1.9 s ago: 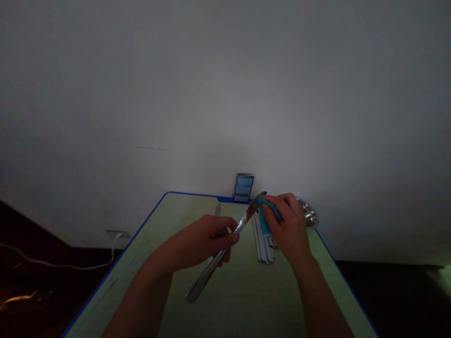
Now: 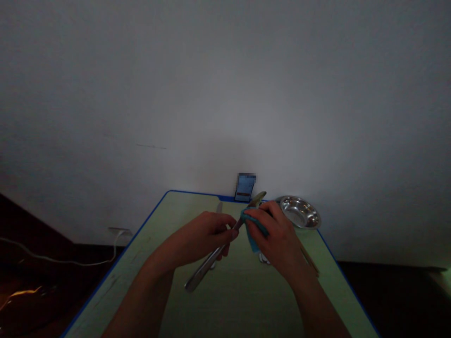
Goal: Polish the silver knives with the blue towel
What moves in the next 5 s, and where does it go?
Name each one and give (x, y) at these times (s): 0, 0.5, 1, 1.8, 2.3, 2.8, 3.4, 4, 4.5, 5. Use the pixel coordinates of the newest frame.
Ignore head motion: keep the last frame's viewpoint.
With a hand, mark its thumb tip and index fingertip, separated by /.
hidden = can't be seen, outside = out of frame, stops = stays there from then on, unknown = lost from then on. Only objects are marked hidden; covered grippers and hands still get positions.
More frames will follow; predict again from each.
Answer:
silver table knife: (229, 237) (230, 240) (231, 242) (235, 222) (236, 224) (234, 221) (233, 215) (229, 208) (225, 203) (233, 213)
blue towel: (254, 228) (266, 216) (275, 215) (252, 231) (249, 236) (244, 243) (243, 248) (241, 257) (240, 262) (250, 242)
left hand: (239, 232)/(231, 244) (240, 237)/(236, 249) (242, 236)/(238, 248) (245, 224)/(247, 223) (241, 218)/(243, 225) (240, 214)/(240, 219) (237, 208)/(240, 211) (233, 202)/(235, 203) (229, 197)/(230, 202) (238, 205)/(238, 213)
right hand: (250, 222)/(245, 213) (264, 208)/(261, 201) (275, 202)/(273, 196) (249, 223)/(243, 213) (246, 226)/(241, 218) (240, 236)/(233, 229) (236, 243)/(230, 238) (235, 257)/(227, 253) (234, 264)/(225, 261) (249, 236)/(241, 226)

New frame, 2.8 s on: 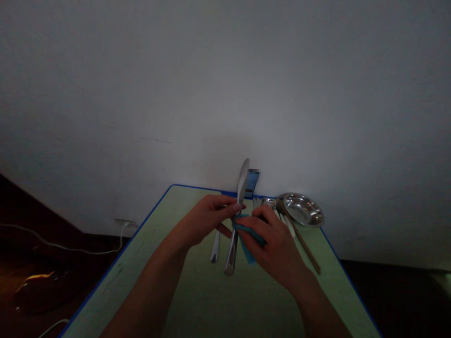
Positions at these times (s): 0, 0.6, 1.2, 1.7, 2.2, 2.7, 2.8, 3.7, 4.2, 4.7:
silver table knife: (237, 215) (236, 209) (232, 203) (228, 197) (237, 207) (244, 211) (248, 214) (252, 217) (250, 220) (246, 221)
blue towel: (247, 238) (246, 242) (244, 251) (242, 256) (253, 236) (263, 219) (263, 219) (274, 214) (284, 211) (288, 211)
left hand: (243, 209)/(244, 213) (240, 203)/(244, 206) (237, 196)/(238, 198) (233, 191)/(234, 196) (242, 199)/(241, 208) (250, 205)/(245, 210) (254, 208)/(249, 213) (259, 210)/(249, 220) (255, 213)/(246, 224) (251, 218)/(243, 227)
right hand: (244, 230)/(236, 223) (239, 237)/(233, 232) (238, 251)/(230, 247) (236, 257)/(228, 255) (252, 230)/(245, 220) (264, 218)/(257, 207) (265, 218)/(258, 207) (274, 210)/(269, 199) (285, 205)/(281, 194) (289, 202)/(287, 193)

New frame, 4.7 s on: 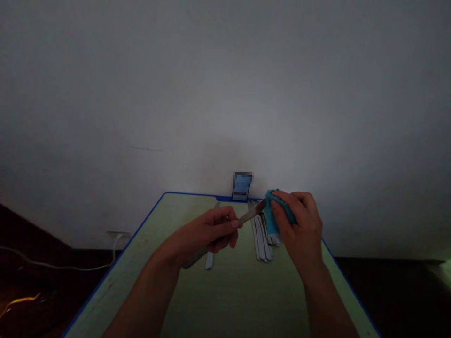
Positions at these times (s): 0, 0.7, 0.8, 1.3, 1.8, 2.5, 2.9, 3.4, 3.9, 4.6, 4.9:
silver table knife: (235, 225) (231, 218) (231, 217) (232, 220) (231, 223) (229, 222) (227, 213) (229, 212) (229, 211) (223, 206) (221, 204)
blue towel: (276, 213) (260, 221) (253, 228) (259, 222) (269, 217) (280, 213) (254, 228) (243, 233) (241, 236) (236, 245) (231, 247)
left hand: (240, 222)/(233, 231) (240, 214)/(232, 223) (240, 213)/(232, 221) (241, 215)/(232, 224) (238, 218)/(230, 227) (237, 215)/(230, 224) (233, 207)/(230, 210) (236, 208)/(232, 214) (237, 204)/(230, 209) (226, 200)/(223, 202) (223, 199)/(221, 200)
right hand: (276, 204)/(274, 195) (257, 219)/(252, 209) (251, 224)/(244, 215) (257, 218)/(251, 209) (269, 209)/(265, 201) (281, 203)/(281, 193) (253, 221)/(250, 211) (240, 225)/(235, 217) (236, 230)/(231, 225) (231, 244)/(226, 239) (229, 250)/(225, 246)

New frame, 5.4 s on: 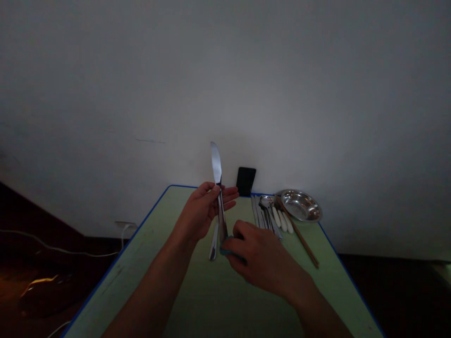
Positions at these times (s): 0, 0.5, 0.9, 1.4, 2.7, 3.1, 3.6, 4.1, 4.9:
silver table knife: (220, 195) (230, 201) (232, 205) (228, 201) (243, 205) (251, 207) (257, 209) (256, 216) (252, 222)
blue towel: (230, 248) (242, 232) (240, 234) (233, 248) (253, 212) (254, 213) (261, 216) (267, 213) (274, 208)
left hand: (221, 189)/(220, 190) (235, 197)/(230, 201) (240, 201)/(234, 204) (234, 194)/(229, 198) (249, 203)/(242, 215) (250, 211)/(244, 219) (253, 221)/(249, 227) (255, 227)/(251, 233) (262, 221)/(259, 210)
right hand: (231, 254)/(230, 254) (239, 226)/(231, 219) (234, 228)/(228, 223) (228, 248)/(224, 246) (263, 205)/(267, 200) (253, 209)/(270, 190) (261, 207)/(280, 188) (271, 203)/(291, 185) (281, 197)/(298, 184)

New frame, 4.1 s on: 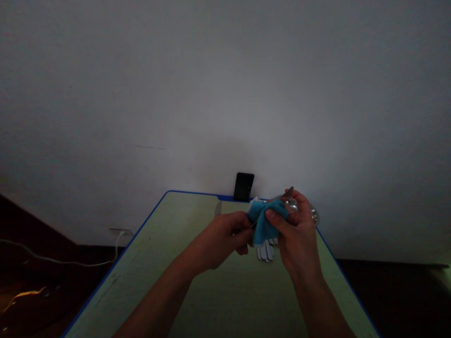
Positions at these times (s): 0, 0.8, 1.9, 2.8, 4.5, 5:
silver table knife: (255, 223) (251, 229) (223, 236) (203, 220) (199, 216) (198, 216)
blue towel: (266, 220) (272, 215) (246, 209) (219, 191) (213, 187) (212, 186)
left hand: (254, 234)/(251, 240) (261, 228)/(258, 217) (242, 212)/(241, 219) (215, 197)/(216, 202) (211, 193)/(210, 199) (211, 193)/(210, 199)
right hand: (269, 210)/(289, 192) (279, 204)/(296, 191) (278, 191)/(269, 186) (241, 188)/(248, 186) unknown

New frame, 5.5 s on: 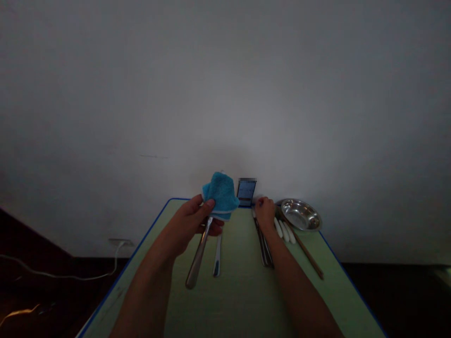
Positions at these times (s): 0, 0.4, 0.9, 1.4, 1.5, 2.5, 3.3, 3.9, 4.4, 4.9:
silver table knife: (209, 224) (213, 229) (230, 239) (234, 238) (235, 237) (230, 234) (225, 208) (233, 215) (233, 222) (227, 214)
blue towel: (221, 194) (227, 200) (246, 214) (252, 214) (252, 214) (269, 203) (239, 224) (232, 239) (233, 241) (230, 246)
left hand: (219, 202)/(218, 208) (227, 207)/(224, 211) (244, 219)/(242, 220) (246, 229)/(240, 217) (244, 233)/(241, 221) (236, 235)/(238, 228) (231, 204)/(228, 202) (240, 209)/(233, 203) (234, 211)/(230, 212) (232, 207)/(227, 206)

